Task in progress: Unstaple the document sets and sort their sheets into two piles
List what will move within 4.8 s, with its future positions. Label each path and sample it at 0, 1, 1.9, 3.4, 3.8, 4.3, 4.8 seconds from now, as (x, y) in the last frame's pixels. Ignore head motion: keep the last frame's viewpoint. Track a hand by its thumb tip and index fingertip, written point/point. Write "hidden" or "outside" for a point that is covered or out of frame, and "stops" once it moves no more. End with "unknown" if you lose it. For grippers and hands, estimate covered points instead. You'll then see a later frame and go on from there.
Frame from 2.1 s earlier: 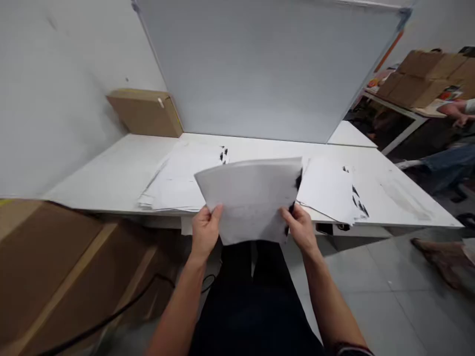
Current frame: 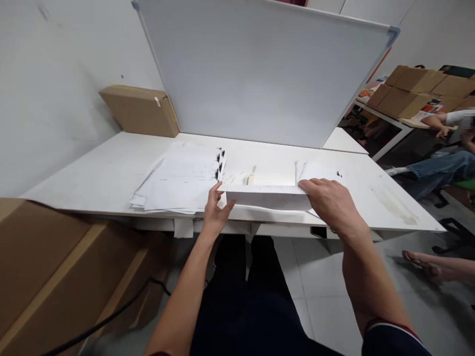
ink-smudged paper set: (266, 197) (276, 246) (277, 239) (324, 192) stops
left hand: (235, 201)/(223, 185) (241, 196)/(241, 190) (238, 200)/(249, 189) (203, 209)/(203, 198) (205, 207)/(204, 199) (198, 197)/(199, 197) (193, 196)/(194, 198)
right hand: (317, 192)/(306, 196) (297, 246)/(293, 250) (295, 250)/(293, 251) (334, 219)/(342, 212) (296, 229)/(297, 221) (285, 237)/(284, 229) (278, 240)/(276, 232)

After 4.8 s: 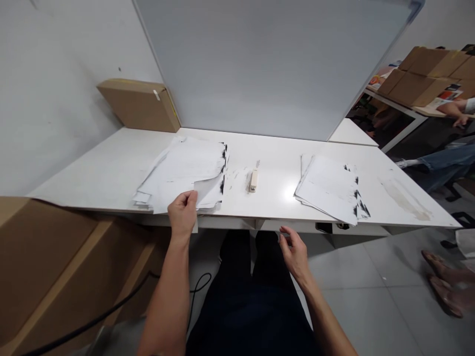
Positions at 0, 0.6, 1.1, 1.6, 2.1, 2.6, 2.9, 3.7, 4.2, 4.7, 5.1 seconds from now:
ink-smudged paper set: (187, 172) (258, 202) (272, 215) (270, 215) (265, 208) (276, 223) (277, 220) (277, 163) (279, 162) (285, 194) (286, 192)
left hand: (195, 193)/(197, 194) (266, 251)/(270, 252) (211, 202)/(209, 198) (211, 198)/(214, 194) (269, 250)/(278, 247) (248, 215)/(243, 201) (252, 202)/(248, 193) (248, 170)/(246, 161) (243, 171)/(245, 165) (252, 199)/(246, 185) (248, 194)/(247, 193)
right hand: (282, 236)/(280, 228) (281, 221)/(270, 222) (289, 235)/(285, 236) (288, 234)/(285, 233) (297, 232)/(288, 232) (293, 242)/(290, 238) (291, 239)/(290, 234) (288, 193)/(286, 187) (294, 192)/(290, 189) unknown

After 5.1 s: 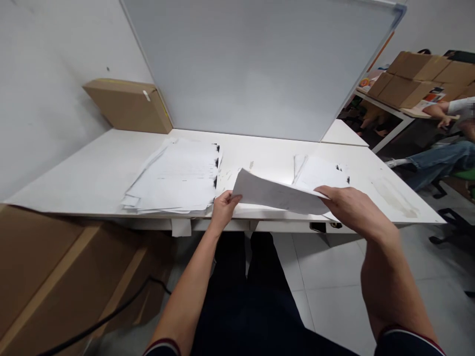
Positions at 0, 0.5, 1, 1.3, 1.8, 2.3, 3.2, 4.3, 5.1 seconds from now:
ink-smudged paper set: (278, 194) (278, 246) (275, 242) (274, 239) (292, 223) (325, 187) (320, 188) stops
ink-smudged paper set: (180, 177) (180, 177) (180, 177) (180, 177) (180, 177) (180, 177) (180, 177) (192, 177) (240, 199)
left hand: (241, 196)/(240, 195) (239, 189)/(239, 187) (234, 193)/(242, 182) (235, 196)/(247, 186) (235, 196)/(244, 182) (239, 198)/(248, 188) (200, 205)/(202, 200) (203, 201)/(200, 201) (252, 239)/(256, 237)
right hand: (321, 198)/(318, 205) (300, 245)/(297, 250) (294, 252)/(287, 247) (292, 249)/(286, 244) (312, 235)/(311, 231) (338, 196)/(343, 194) (289, 223)/(288, 216) (261, 226)/(259, 219) (284, 206)/(261, 208)

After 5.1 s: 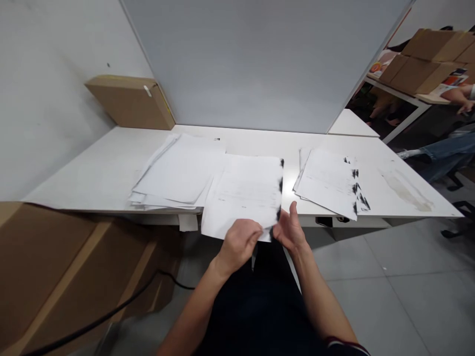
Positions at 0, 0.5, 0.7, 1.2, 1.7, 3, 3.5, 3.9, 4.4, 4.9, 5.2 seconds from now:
ink-smudged paper set: (244, 194) (264, 217) (265, 227) (268, 230) (282, 191) (266, 150) (279, 178) (278, 181) (293, 204) (285, 241) (283, 235)
left hand: (258, 234)/(261, 232) (216, 225)/(215, 222) (232, 225)/(234, 223) (241, 227)/(242, 223) (250, 202)/(251, 197) (231, 164)/(229, 162) (244, 191)/(241, 182) (240, 189)/(240, 190) (240, 175)/(236, 171) (241, 188)/(243, 179) (242, 188)/(248, 178)
right hand: (290, 201)/(266, 202) (288, 232)/(287, 227) (293, 239)/(289, 234) (292, 233)/(288, 235) (302, 216)/(300, 208) (304, 175)/(300, 175) (317, 169)/(317, 175) (313, 173)/(315, 180) (320, 210)/(319, 219) (307, 241)/(300, 238) (303, 238)/(297, 234)

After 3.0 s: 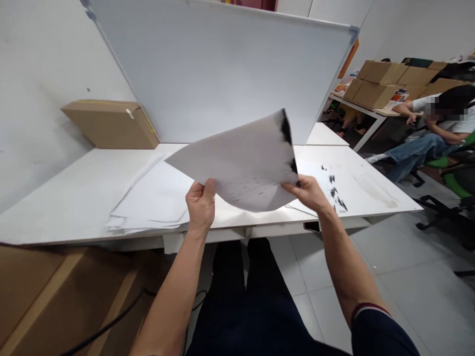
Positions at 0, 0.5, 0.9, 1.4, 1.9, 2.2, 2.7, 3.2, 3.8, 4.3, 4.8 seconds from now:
ink-smudged paper set: (245, 166) (261, 190) (261, 193) (275, 214) (272, 252) (271, 246) (269, 244) (286, 223) (308, 188) stops
left hand: (214, 181)/(213, 178) (230, 205)/(227, 196) (227, 203)/(227, 204) (225, 190)/(222, 186) (228, 202)/(230, 193) (228, 202)/(234, 191) (227, 206)/(238, 194) (228, 205)/(236, 191) (229, 205)/(236, 195) (226, 216)/(231, 209) (180, 216)/(177, 212)
right hand: (283, 185)/(280, 185) (294, 179)/(295, 185) (291, 183)/(294, 189) (302, 216)/(302, 225) (294, 248)/(288, 246) (290, 245)/(285, 243) (289, 245)/(284, 243) (306, 231)/(303, 230) (323, 193)/(326, 194) (305, 199)/(307, 193) (265, 232)/(261, 228)

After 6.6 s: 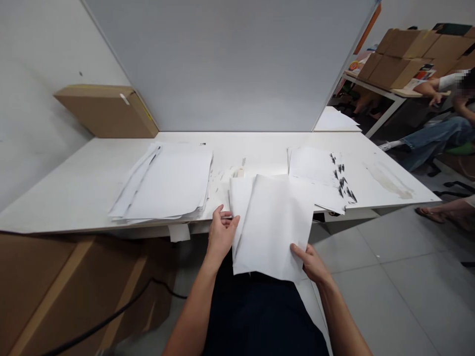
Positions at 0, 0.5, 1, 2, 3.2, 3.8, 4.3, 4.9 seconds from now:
blank white paper set: (272, 226) (266, 224) (263, 173) (266, 162) (270, 237) (272, 241) (270, 236) (318, 174)
left hand: (237, 215)/(223, 204) (244, 228)/(243, 228) (230, 183)/(223, 172) (229, 178)/(232, 176) (230, 182)/(230, 180) (228, 191)/(236, 179) (227, 195)/(240, 184) (239, 211)/(243, 202)
right hand: (293, 244)/(287, 242) (286, 243)/(283, 242) (286, 184)/(284, 178) (284, 189)/(282, 192) (294, 237)/(293, 246) (294, 248)/(288, 248) (292, 245)/(288, 244) (330, 187)/(332, 187)

